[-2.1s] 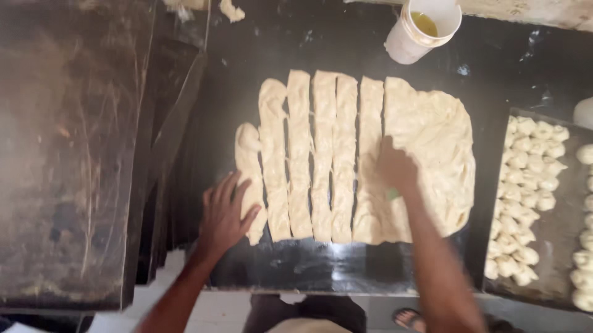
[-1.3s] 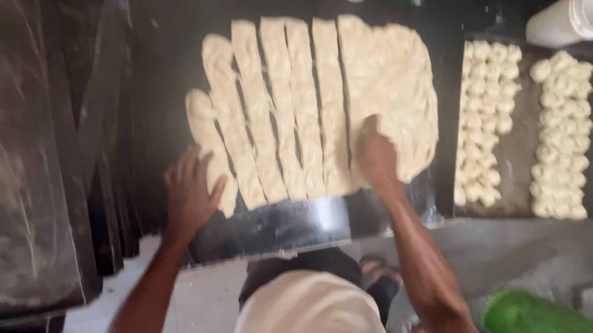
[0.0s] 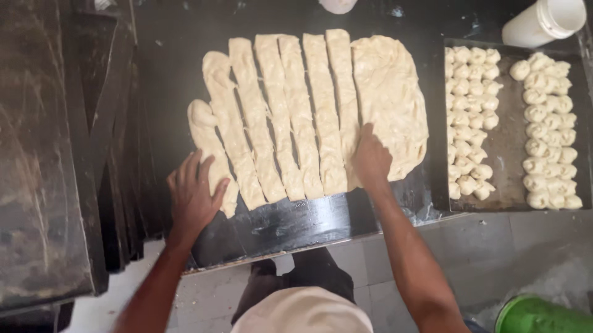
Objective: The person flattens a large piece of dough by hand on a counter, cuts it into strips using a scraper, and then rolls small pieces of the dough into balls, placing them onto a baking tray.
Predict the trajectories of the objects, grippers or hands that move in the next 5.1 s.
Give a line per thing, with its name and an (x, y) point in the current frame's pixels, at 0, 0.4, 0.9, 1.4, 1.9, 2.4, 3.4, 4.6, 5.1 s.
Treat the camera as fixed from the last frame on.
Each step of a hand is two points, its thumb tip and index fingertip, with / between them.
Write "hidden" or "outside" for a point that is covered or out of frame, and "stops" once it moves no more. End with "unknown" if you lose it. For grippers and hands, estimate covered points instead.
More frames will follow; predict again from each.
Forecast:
green-handled dough scraper: (366, 157) (381, 132) (417, 26) (370, 11) (378, 90) (388, 131) hidden (431, 108) (421, 149)
right hand: (361, 126)/(372, 112) (373, 118)/(381, 103) (408, 42)/(403, 41) (374, 17)/outside (369, 95)/(376, 80) (384, 134)/(387, 119) (400, 99)/(408, 85) (407, 87)/(412, 75) (412, 115)/(421, 108)

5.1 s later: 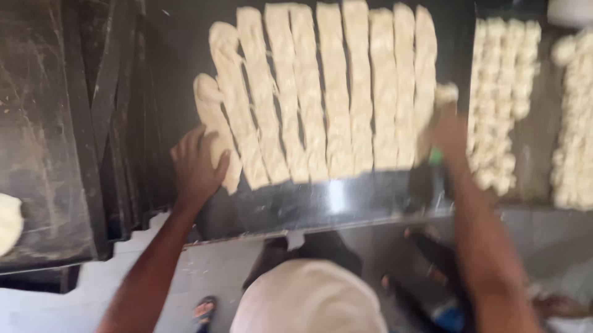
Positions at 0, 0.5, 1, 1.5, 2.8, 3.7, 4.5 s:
green-handled dough scraper: (436, 150) (404, 98) stops
long dough strip: (238, 106) (238, 106) (238, 106) (238, 106) (238, 106) (238, 106) (246, 123)
left hand: (228, 162)/(215, 143) (231, 162)/(209, 133) (230, 158)/(207, 131) (223, 151)/(207, 129) (220, 156)/(208, 134) (224, 158)/(209, 133) (234, 162)/(213, 129)
right hand: (430, 113)/(442, 106) (402, 19)/outside outside (310, 114)/(323, 75) (386, 173)/(419, 147) (313, 148)/(326, 105) (214, 52)/(232, 41)

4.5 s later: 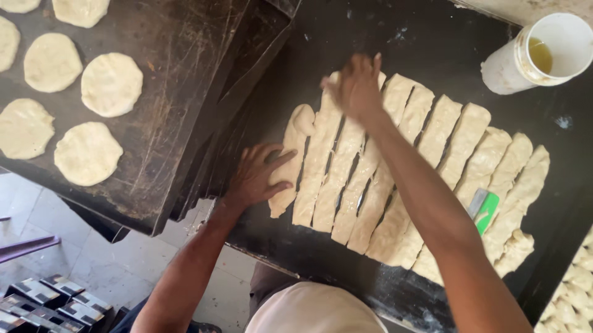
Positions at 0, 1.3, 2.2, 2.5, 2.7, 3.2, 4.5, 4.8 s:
green-handled dough scraper: (483, 211) (483, 211) (483, 211) (483, 211) (483, 211) (483, 211) (395, 224) (259, 232)
long dough strip: (318, 153) (341, 266) (374, 283) (370, 275) (369, 278) (361, 284) (350, 274) (350, 274)
left hand: (291, 186)/(290, 150) (387, 321)/(405, 283) (397, 311)/(400, 279) (346, 282)/(342, 261) (322, 280)/(321, 257) (277, 256)/(285, 234) (239, 256)/(249, 219) (235, 248)/(238, 222)
right hand: (328, 83)/(348, 80) (421, 321)/(432, 297) outside/(469, 317) outside/(422, 291) (333, 319)/(380, 278) (261, 289)/(304, 246) (378, 214)/(416, 197) (251, 223)/(259, 208)

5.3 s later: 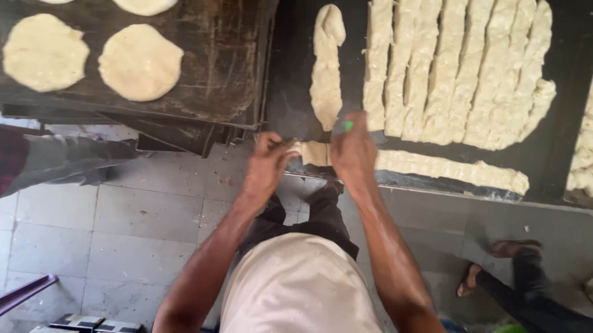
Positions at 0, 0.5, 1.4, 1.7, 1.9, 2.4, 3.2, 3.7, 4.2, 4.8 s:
green-handled dough scraper: (346, 134) (424, 150) (503, 162) (554, 177) (558, 137) (533, 101) stops
small dough piece: (292, 149) (297, 170) (376, 163) (356, 153) (398, 153) (416, 156) (429, 164) (419, 148) (483, 170) outside
left hand: (294, 156)/(293, 138) (298, 174)/(306, 157) (401, 173)/(400, 149) (386, 159)/(387, 135) (426, 160)/(425, 141) (450, 156)/(441, 147) (449, 163)/(461, 150) (443, 148)/(443, 134) (516, 157)/(511, 165) (560, 112)/(571, 104)
right hand: (337, 136)/(349, 119) (414, 142)/(430, 129) (525, 151)/(547, 139) (563, 165)/(589, 154) (577, 123)/outside (535, 208)/(534, 197) (468, 168)/(481, 152) (462, 185)/(458, 175) (524, 183)/(539, 167) outside

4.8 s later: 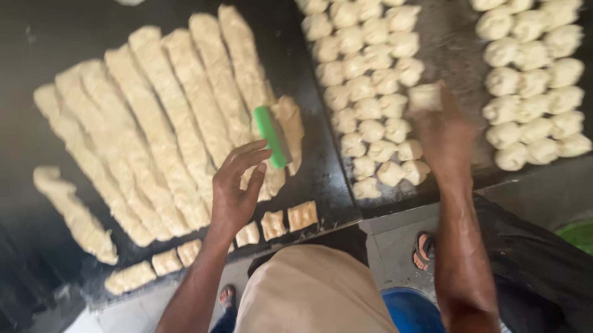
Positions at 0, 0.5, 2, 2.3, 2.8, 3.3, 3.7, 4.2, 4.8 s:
small dough piece: (424, 99) (408, 105) stops
small dough piece: (302, 216) (301, 218) (299, 234) (385, 185) (408, 132) stops
small dough piece: (273, 225) (273, 225) (273, 225) (273, 225) (273, 225) (273, 178) (298, 184) (293, 191) (293, 191)
left hand: (263, 171)/(268, 157) (282, 254)/(284, 232) (293, 232)/(310, 219) (320, 200)/(331, 186) (239, 246)/(240, 232) (265, 198)/(267, 175) (308, 206)/(313, 175) (189, 310)/(184, 293) (206, 321)/(207, 309)
right hand: (433, 108)/(464, 86) (312, 236)/(307, 228) (293, 261)/(291, 250) (417, 189)/(403, 173) (325, 218)/(331, 207) (290, 200)/(286, 193) (296, 229)/(294, 215) (277, 219)/(277, 209) (271, 227)/(264, 224)

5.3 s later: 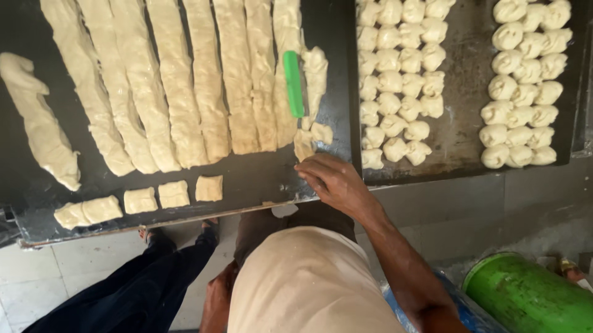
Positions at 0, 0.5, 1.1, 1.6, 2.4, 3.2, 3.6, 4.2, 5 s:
small dough piece: (304, 145) (304, 145) (304, 145) (304, 145) (305, 150) (300, 137) (327, 142) (250, 181) (307, 181)
left hand: (236, 281)/(237, 271) (266, 253)/(266, 243) (253, 258)/(254, 250) (254, 262)/(256, 253) (293, 176)/(294, 150) (295, 149)/(297, 131) (323, 151)/(325, 140) (235, 198)/(256, 185) (300, 183)/(315, 178)
right hand: (301, 178)/(297, 170) (291, 191)/(286, 183) (301, 196)/(296, 187) (294, 190)/(289, 182) (320, 141)/(319, 128) (300, 163)/(294, 150) (339, 201)/(332, 186) (241, 214)/(233, 199) (302, 205)/(300, 191)

